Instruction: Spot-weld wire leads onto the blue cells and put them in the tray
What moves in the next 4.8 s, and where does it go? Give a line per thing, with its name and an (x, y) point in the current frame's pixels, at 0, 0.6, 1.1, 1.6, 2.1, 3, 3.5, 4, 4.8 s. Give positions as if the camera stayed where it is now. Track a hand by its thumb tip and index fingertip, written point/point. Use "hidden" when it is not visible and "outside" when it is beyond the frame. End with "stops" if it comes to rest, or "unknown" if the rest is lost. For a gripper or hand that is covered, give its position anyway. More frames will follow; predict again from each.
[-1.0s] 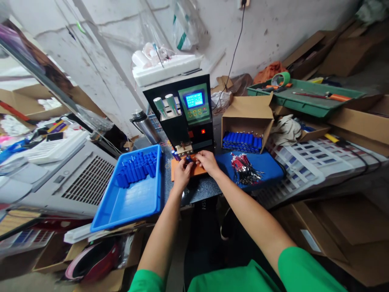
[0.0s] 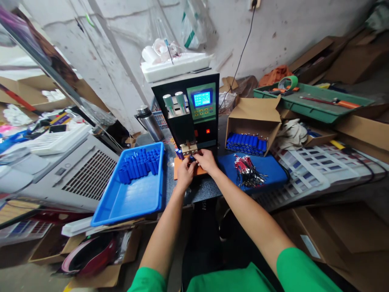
blue cylindrical cell: (191, 160) (192, 159) (191, 163) (205, 157) (259, 138) hidden hidden hidden hidden
red and black wire leads: hidden hidden hidden hidden hidden hidden (235, 148) (243, 143) (244, 143)
right hand: (193, 153)/(195, 157) (193, 153)/(194, 157) (195, 158)/(196, 161) (209, 156)/(206, 158) (258, 143)/(258, 136) (240, 149)/(238, 151) (236, 146)/(236, 147) (243, 139)/(245, 144) (244, 136)/(248, 142)

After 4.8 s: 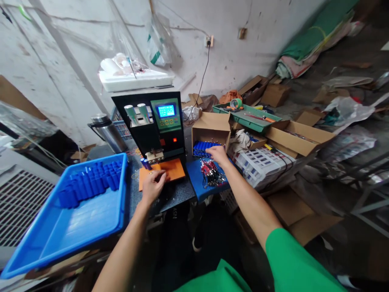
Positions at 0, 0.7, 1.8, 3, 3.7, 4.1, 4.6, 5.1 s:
blue cylindrical cell: (147, 165) (147, 165) (147, 165) (145, 170) (156, 175) stops
red and black wire leads: (206, 152) (201, 157) (171, 178) (167, 177) (169, 172) (163, 169) hidden hidden
left hand: (165, 175)/(166, 174) (169, 176)/(169, 173) (171, 181)/(171, 185) (145, 173)/(146, 165) (165, 174)/(163, 173) stops
right hand: (205, 147)/(209, 152) (199, 150)/(201, 154) (172, 176)/(173, 176) (169, 176)/(172, 177) (170, 170)/(172, 173) (163, 166)/(165, 168) stops

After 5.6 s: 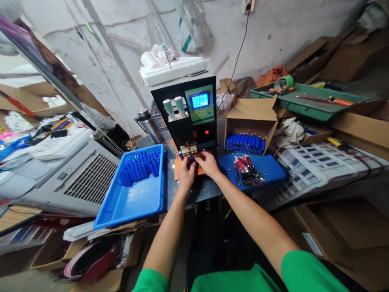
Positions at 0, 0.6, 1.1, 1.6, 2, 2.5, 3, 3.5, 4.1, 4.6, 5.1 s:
blue cylindrical cell: (190, 161) (192, 159) (194, 159) (194, 159) (199, 164) (192, 160) stops
left hand: (195, 162)/(194, 157) (195, 162)/(194, 158) (195, 170)/(196, 171) (195, 167)/(195, 168) (199, 170)/(199, 158) (196, 162)/(195, 161) (197, 160)/(197, 158) (195, 162)/(194, 158) (194, 161)/(193, 156) (194, 161)/(193, 156) (195, 162)/(195, 159)
right hand: (195, 156)/(196, 157) (197, 157)/(202, 162) (199, 155)/(202, 161) (197, 164)/(198, 165) (203, 156)/(204, 160) (203, 155)/(204, 158) (203, 154)/(204, 158) (198, 153)/(200, 157) (194, 154)/(195, 157) (194, 154)/(195, 158) unknown

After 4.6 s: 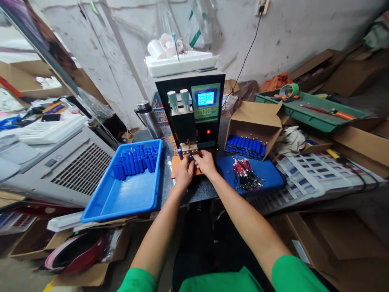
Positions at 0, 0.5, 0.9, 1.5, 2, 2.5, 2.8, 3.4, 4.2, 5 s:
blue cylindrical cell: (191, 158) (190, 159) (199, 160) (261, 144) (259, 142) (260, 144) hidden hidden hidden hidden
red and black wire leads: hidden hidden hidden hidden hidden hidden hidden (244, 154) (245, 150) (213, 174)
left hand: (193, 161)/(192, 155) (194, 162)/(194, 158) (195, 164)/(195, 160) (195, 161)/(194, 159) (195, 162)/(195, 159) (196, 162)/(196, 161) (196, 162)/(196, 162) (196, 163)/(196, 162) (196, 163)/(196, 161) (205, 177)/(208, 176)

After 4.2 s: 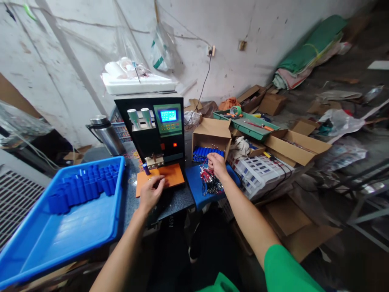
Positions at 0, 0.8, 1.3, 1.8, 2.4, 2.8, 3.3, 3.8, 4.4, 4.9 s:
blue cylindrical cell: (146, 170) (146, 170) (146, 170) (146, 170) (146, 170) (146, 170) (154, 177) stops
red and black wire leads: (208, 161) (181, 188) (171, 203) (171, 205) (162, 189) (162, 190) (172, 178) (164, 172) hidden hidden
left hand: (165, 180)/(165, 178) (173, 192)/(177, 191) (171, 212)/(177, 205) (165, 212)/(167, 208) (160, 193)/(156, 188) (158, 190)/(156, 186) (159, 177)/(160, 175) (163, 178)/(164, 173) stops
right hand: (207, 155)/(210, 157) (175, 177)/(179, 177) unknown

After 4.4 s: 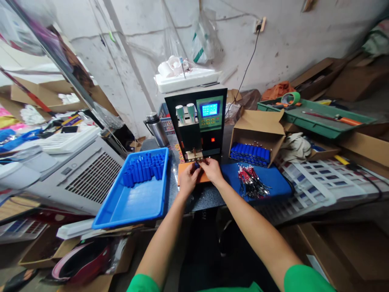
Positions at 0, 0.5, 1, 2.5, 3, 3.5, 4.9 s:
blue cylindrical cell: (195, 165) (195, 166) (196, 167) (199, 176) (199, 176) (199, 176) (192, 166)
left hand: (200, 169)/(200, 163) (200, 169)/(201, 163) (201, 169)/(201, 163) (200, 184)/(202, 184) (205, 190)/(205, 187) (191, 182)/(191, 178) (197, 167)/(195, 169)
right hand: (199, 161)/(198, 163) (199, 161)/(199, 163) (200, 162)/(201, 164) (199, 182)/(201, 183) unknown

